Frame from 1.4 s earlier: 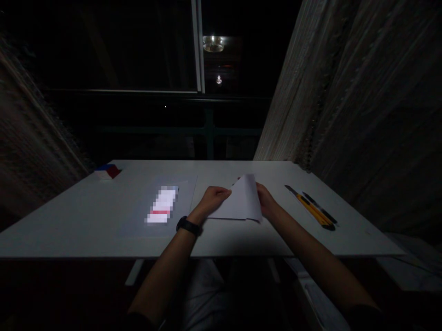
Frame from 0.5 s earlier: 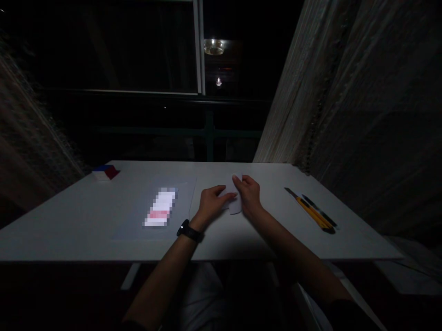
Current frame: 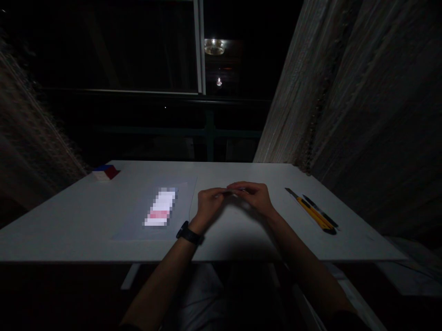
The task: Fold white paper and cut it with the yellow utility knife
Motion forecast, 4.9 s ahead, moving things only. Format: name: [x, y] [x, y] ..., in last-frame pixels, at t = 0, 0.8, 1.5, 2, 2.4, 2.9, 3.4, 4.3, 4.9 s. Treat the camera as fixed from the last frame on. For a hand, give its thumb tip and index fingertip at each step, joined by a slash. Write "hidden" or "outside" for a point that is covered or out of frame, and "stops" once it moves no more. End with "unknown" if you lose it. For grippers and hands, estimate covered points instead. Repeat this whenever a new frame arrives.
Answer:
folded white paper: [233, 191] [232, 193] [234, 195] [233, 195] [233, 193] [236, 204] [231, 206] [231, 218] [229, 216]
left hand: [227, 193]/[230, 191] [224, 195]/[233, 191] [224, 196]/[234, 191] [223, 196]/[234, 192] [224, 196]/[234, 192] [240, 198]/[232, 203] [235, 199]/[232, 200] [231, 196]/[225, 204] [230, 195]/[222, 202]
right hand: [234, 192]/[231, 189] [239, 196]/[234, 191] [242, 198]/[236, 193] [243, 198]/[237, 193] [240, 196]/[238, 192] [237, 176]/[241, 183] [238, 183]/[238, 191] [231, 199]/[227, 199] [229, 199]/[230, 200]

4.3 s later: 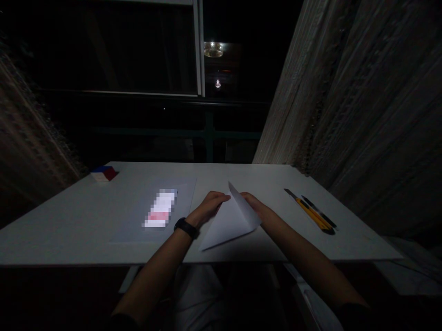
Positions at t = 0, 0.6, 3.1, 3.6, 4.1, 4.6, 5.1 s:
folded white paper: [231, 219] [229, 217] [228, 202] [229, 202] [228, 202] stops

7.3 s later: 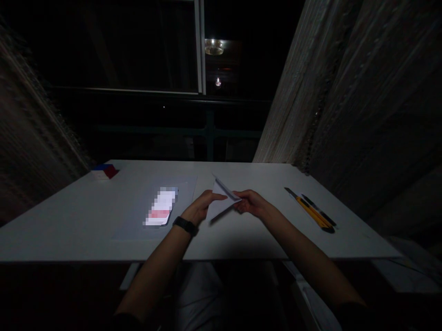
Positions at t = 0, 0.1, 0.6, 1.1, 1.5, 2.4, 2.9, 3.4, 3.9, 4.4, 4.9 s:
left hand: [228, 198]/[229, 196] [228, 198]/[229, 196] [229, 202]/[229, 196] [224, 201]/[224, 195] [220, 183]/[219, 193] [222, 189]/[218, 194] [222, 188]/[216, 192] [222, 188]/[215, 194] [221, 188]/[215, 193] [222, 188]/[217, 192] [224, 190]/[219, 193]
right hand: [233, 194]/[232, 199] [233, 194]/[231, 198] [232, 194]/[230, 200] [229, 196]/[231, 206] [230, 196]/[230, 204] [228, 200]/[229, 208] [227, 201]/[231, 210] [226, 203]/[232, 211] [226, 204]/[232, 211] [226, 205]/[233, 211] [228, 198]/[234, 206]

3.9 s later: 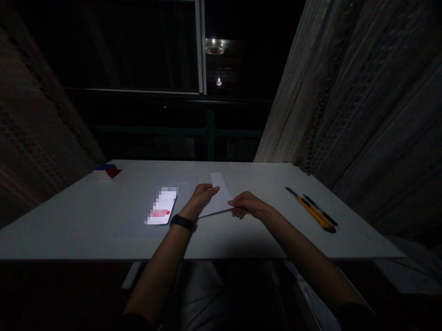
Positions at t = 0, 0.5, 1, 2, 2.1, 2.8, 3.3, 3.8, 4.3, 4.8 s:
folded white paper: [219, 198] [219, 198] [222, 198] [224, 200] [224, 199] [225, 202] [226, 204] [226, 206] [227, 208] [228, 209]
left hand: [222, 188]/[216, 193] [222, 188]/[218, 192] [225, 189]/[220, 193] [226, 191]/[219, 195] [226, 191]/[220, 196] [228, 195]/[221, 199] [229, 198]/[216, 200] [230, 198]/[218, 202] stops
right hand: [227, 204]/[232, 210] [226, 204]/[234, 211] [228, 198]/[235, 205] [229, 193]/[234, 202] [229, 193]/[233, 202] [230, 192]/[233, 202] [231, 192]/[232, 203] [232, 190]/[233, 202] [233, 189]/[236, 200] [236, 187]/[241, 201]

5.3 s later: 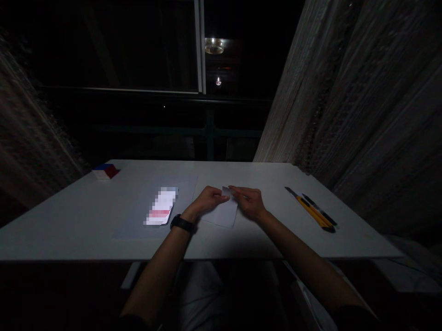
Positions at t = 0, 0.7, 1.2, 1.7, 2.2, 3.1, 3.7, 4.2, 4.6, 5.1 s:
folded white paper: [226, 210] [226, 210] [225, 204] [223, 199] [222, 196] [221, 191] [224, 186] [228, 180] [229, 180] [223, 193]
left hand: [231, 198]/[221, 204] [231, 201]/[217, 204] [229, 194]/[218, 200] [226, 190]/[216, 197] [227, 192]/[224, 195] [226, 188]/[229, 190] [229, 204]/[231, 194] [225, 206]/[231, 187] [227, 197]/[231, 189] [227, 189]/[225, 194]
right hand: [233, 194]/[228, 190] [237, 185]/[238, 199] [230, 190]/[236, 203] [229, 191]/[237, 203] [230, 190]/[239, 201] [233, 190]/[241, 200] [237, 185]/[243, 196] [242, 180]/[245, 191] [243, 179]/[244, 187] [235, 189]/[235, 192]

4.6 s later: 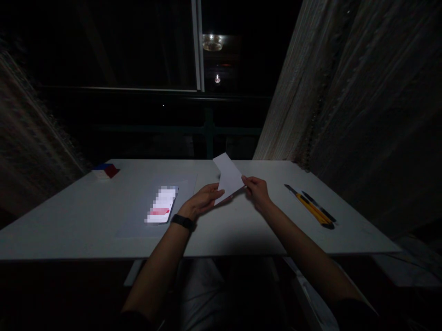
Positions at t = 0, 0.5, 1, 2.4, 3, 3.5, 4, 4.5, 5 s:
folded white paper: [229, 178] [223, 191] [219, 190] [224, 197] [226, 201] [228, 199] [227, 205] stops
left hand: [227, 194]/[231, 187] [227, 186]/[225, 192] [223, 183]/[219, 188] [232, 202]/[227, 198] [230, 209]/[220, 206] [240, 220]/[240, 213] [244, 238]/[244, 219] stops
right hand: [243, 177]/[243, 185] [235, 187]/[234, 189] [233, 190]/[233, 193] [231, 196]/[236, 196] [232, 201]/[238, 198] [236, 204]/[235, 185] [240, 210]/[241, 211] [239, 196]/[239, 197] [239, 190]/[237, 190]

